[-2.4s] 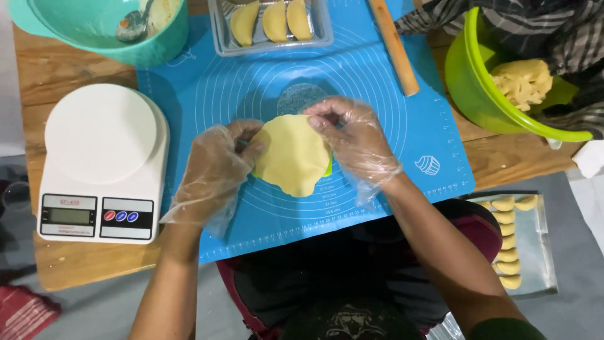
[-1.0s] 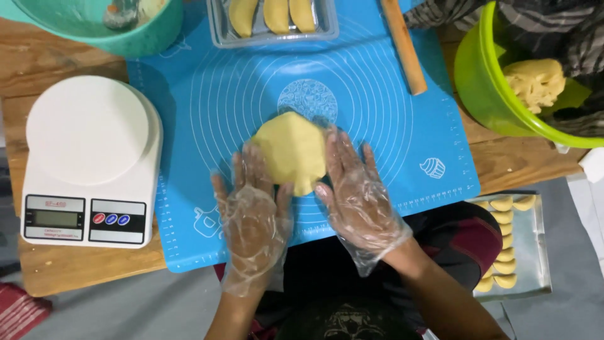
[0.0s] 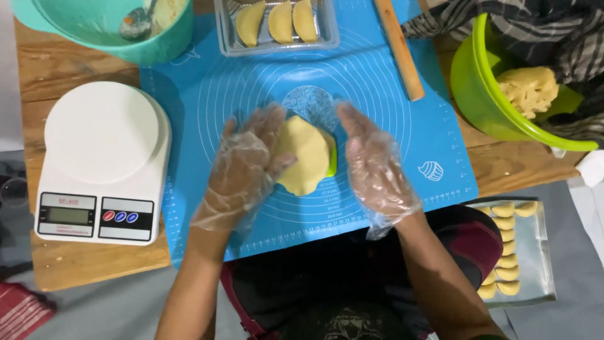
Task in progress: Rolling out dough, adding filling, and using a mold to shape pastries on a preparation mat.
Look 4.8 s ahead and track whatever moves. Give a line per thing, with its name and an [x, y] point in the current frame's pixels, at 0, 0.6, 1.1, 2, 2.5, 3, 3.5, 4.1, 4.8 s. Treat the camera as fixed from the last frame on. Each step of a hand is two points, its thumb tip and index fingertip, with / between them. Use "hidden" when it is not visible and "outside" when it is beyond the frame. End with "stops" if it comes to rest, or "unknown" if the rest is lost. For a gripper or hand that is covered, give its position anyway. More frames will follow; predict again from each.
teal bowl of filling: [109, 17] [109, 17] [109, 17] [109, 17] [109, 17] [109, 17] outside [171, 64] [206, 138]
metal spoon: [140, 21] [140, 21] [140, 21] [140, 21] [140, 21] [140, 21] [140, 21] [193, 97] [238, 173]
left hand: [297, 162]/[287, 115] [291, 152]/[296, 120] [293, 183]/[284, 136] [299, 189]/[276, 130] [302, 199]/[270, 132] [266, 145]/[228, 112] [155, 30]/[149, 37] [221, 132]/[213, 111] [256, 194]/[218, 144]
right hand: [332, 105]/[336, 117] [321, 116]/[310, 108] [320, 207]/[320, 150] [309, 228]/[318, 178] [326, 200]/[344, 149] [363, 170]/[356, 133] [383, 161]/[363, 149] [351, 161]/[345, 117] [305, 123]/[308, 102]

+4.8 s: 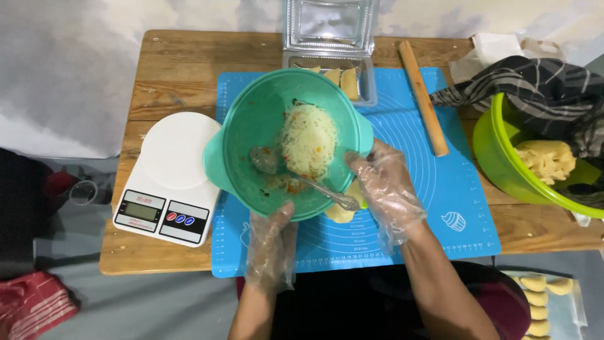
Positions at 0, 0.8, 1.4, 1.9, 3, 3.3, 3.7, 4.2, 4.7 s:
teal bowl of filling: [290, 144] [286, 154] [273, 161] [273, 163] [282, 161] [277, 158] [271, 159] [264, 158] [262, 157]
metal spoon: [297, 178] [277, 184] [280, 163] [268, 176] [276, 188] [270, 185] [276, 162] [276, 159] [297, 123]
spoonful of shredded filling: hidden hidden hidden hidden [263, 194] [256, 187] [257, 160] [257, 153] [263, 115]
left hand: [301, 202]/[273, 162] [312, 210]/[274, 175] [304, 218]/[271, 181] [296, 222]/[263, 184] [307, 218]/[272, 181] [308, 219]/[268, 183] [300, 216]/[264, 182] [292, 216]/[254, 180] [288, 214]/[249, 179]
right hand: [345, 153]/[348, 139] [298, 204]/[312, 203] [316, 178]/[321, 180] [326, 210]/[300, 187] [310, 209]/[294, 208] [304, 190]/[286, 191] [308, 171]/[290, 168] [310, 163]/[293, 162] [353, 124]/[327, 130]

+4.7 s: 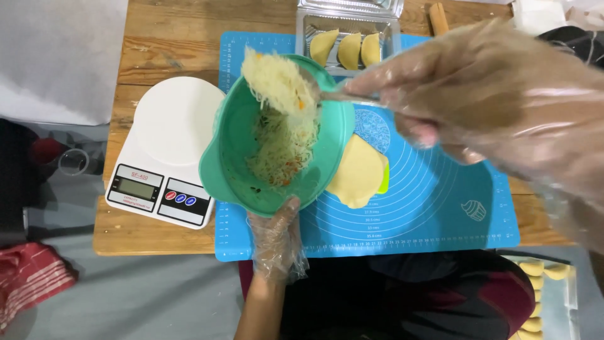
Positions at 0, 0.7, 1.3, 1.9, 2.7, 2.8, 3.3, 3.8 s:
teal bowl of filling: [278, 135] [251, 135] [230, 134] [230, 133] [244, 134] [251, 134] [273, 104] [243, 43]
metal spoon: [326, 94] [364, 162] [376, 165] [378, 162] [379, 161] [368, 162] [300, 137] [284, 63]
spoonful of shredded filling: [277, 82] [332, 155] [352, 158] [355, 161] [360, 168] [360, 168] [360, 168] hidden
left hand: [300, 199]/[255, 157] [285, 198]/[240, 169] [274, 203]/[230, 178] [275, 202]/[229, 174] [282, 203]/[238, 176] [284, 202]/[241, 172] [270, 167]/[257, 135] [255, 85]/[232, 69]
right hand: [391, 98]/[356, 105] [416, 170]/[379, 167] [411, 180]/[392, 170] [430, 186]/[401, 168] [427, 202]/[410, 172] [427, 191]/[390, 169] [366, 125]/[337, 124] [338, 165]/[333, 140]

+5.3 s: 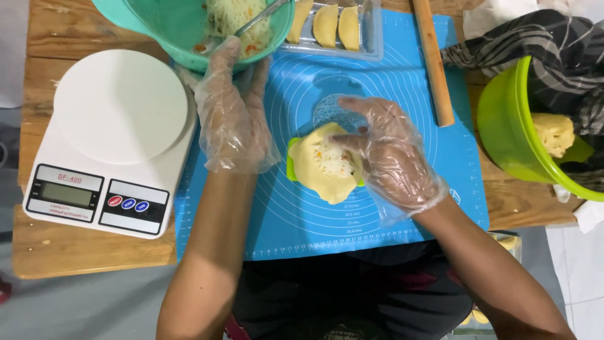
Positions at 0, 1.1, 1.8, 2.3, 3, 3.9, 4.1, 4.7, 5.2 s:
flat round dough sheet: [327, 163] [327, 163] [327, 163] [327, 163] [327, 163] [327, 163] [327, 163] [342, 160] [346, 163]
lime green pastry mold: [325, 162] [325, 162] [325, 162] [325, 162] [325, 162] [325, 162] [325, 162] [361, 165] [366, 170]
teal bowl of filling: [203, 17] [221, 17] [180, 2] stops
metal spoon: [247, 26] [238, 19] [215, 23] stops
spoonful of shredded filling: [331, 158] [333, 159] [333, 159] [333, 159] [333, 159] [333, 159] [333, 159] [348, 156] [353, 159]
left hand: [233, 44]/[200, 32] [227, 30]/[184, 29] [244, 70]/[207, 58] [256, 109]/[226, 82] [290, 185]/[259, 144] [305, 195]/[277, 154] [307, 195]/[276, 154] [322, 190]/[288, 149] [323, 188]/[293, 149]
right hand: [332, 138]/[340, 103] [390, 161]/[392, 151] [381, 156]/[385, 162] [394, 149]/[389, 154] [375, 158]/[360, 167] [366, 157]/[362, 161] [382, 156]/[372, 168] [398, 164]/[386, 142] [404, 153]/[385, 128]

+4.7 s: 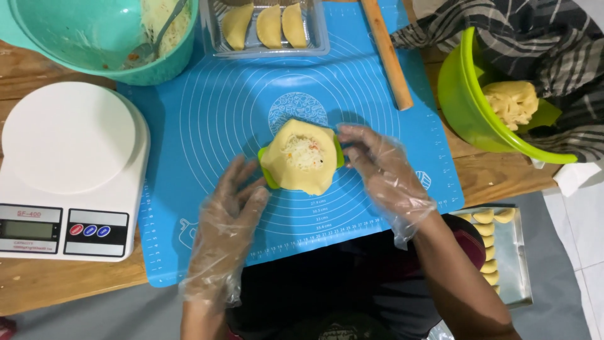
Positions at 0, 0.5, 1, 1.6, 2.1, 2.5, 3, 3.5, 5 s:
flat round dough sheet: [301, 157] [305, 159] [303, 157] [306, 157] [309, 162] [309, 161] [310, 162] [312, 162] [314, 178]
lime green pastry mold: [301, 160] [303, 163] [303, 161] [306, 159] [307, 164] [307, 165] [307, 165] [310, 164] [312, 181]
spoonful of shredded filling: [303, 152] [307, 154] [305, 153] [308, 152] [312, 158] [312, 157] [312, 157] [314, 160] [316, 176]
left hand: [265, 190]/[238, 154] [272, 187]/[244, 152] [272, 188]/[245, 154] [279, 189]/[250, 155] [281, 181]/[269, 158] [284, 184]/[262, 151] [290, 184]/[264, 148] [288, 187]/[268, 145] [289, 200]/[277, 159]
right hand: [351, 153]/[336, 132] [352, 141]/[326, 119] [358, 145]/[327, 140] [356, 140]/[340, 116] [359, 145]/[343, 121] [342, 162]/[332, 128] [354, 172]/[338, 138] [376, 141]/[357, 123] [355, 152]/[334, 142]

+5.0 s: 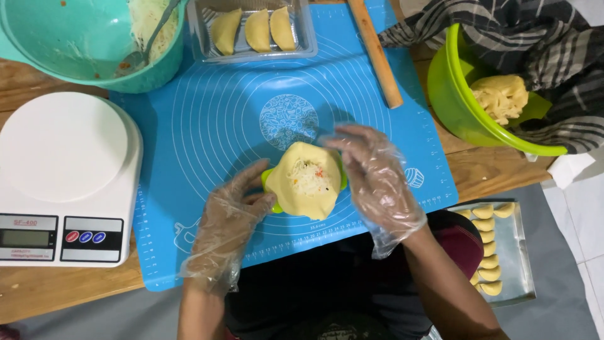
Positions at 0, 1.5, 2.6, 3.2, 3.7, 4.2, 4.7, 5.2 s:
flat round dough sheet: [306, 179] [310, 175] [309, 173] [299, 185] [286, 138] [280, 125] [301, 102] [338, 106]
lime green pastry mold: [304, 182] [311, 177] [311, 177] [299, 186] [288, 137] [286, 128] [307, 107] [342, 104]
left hand: [280, 202]/[268, 161] [286, 199]/[270, 157] [334, 207]/[290, 142] [313, 201]/[305, 173] [296, 142]/[284, 126] [293, 127]/[280, 120] [317, 125]/[297, 102] [348, 125]/[327, 100]
right hand: [343, 152]/[322, 143] [357, 153]/[344, 155] [327, 185]/[313, 160] [306, 144]/[297, 123] [287, 85]/[288, 76] [285, 70]/[291, 74] [340, 43]/[313, 81] [382, 44]/[341, 79]

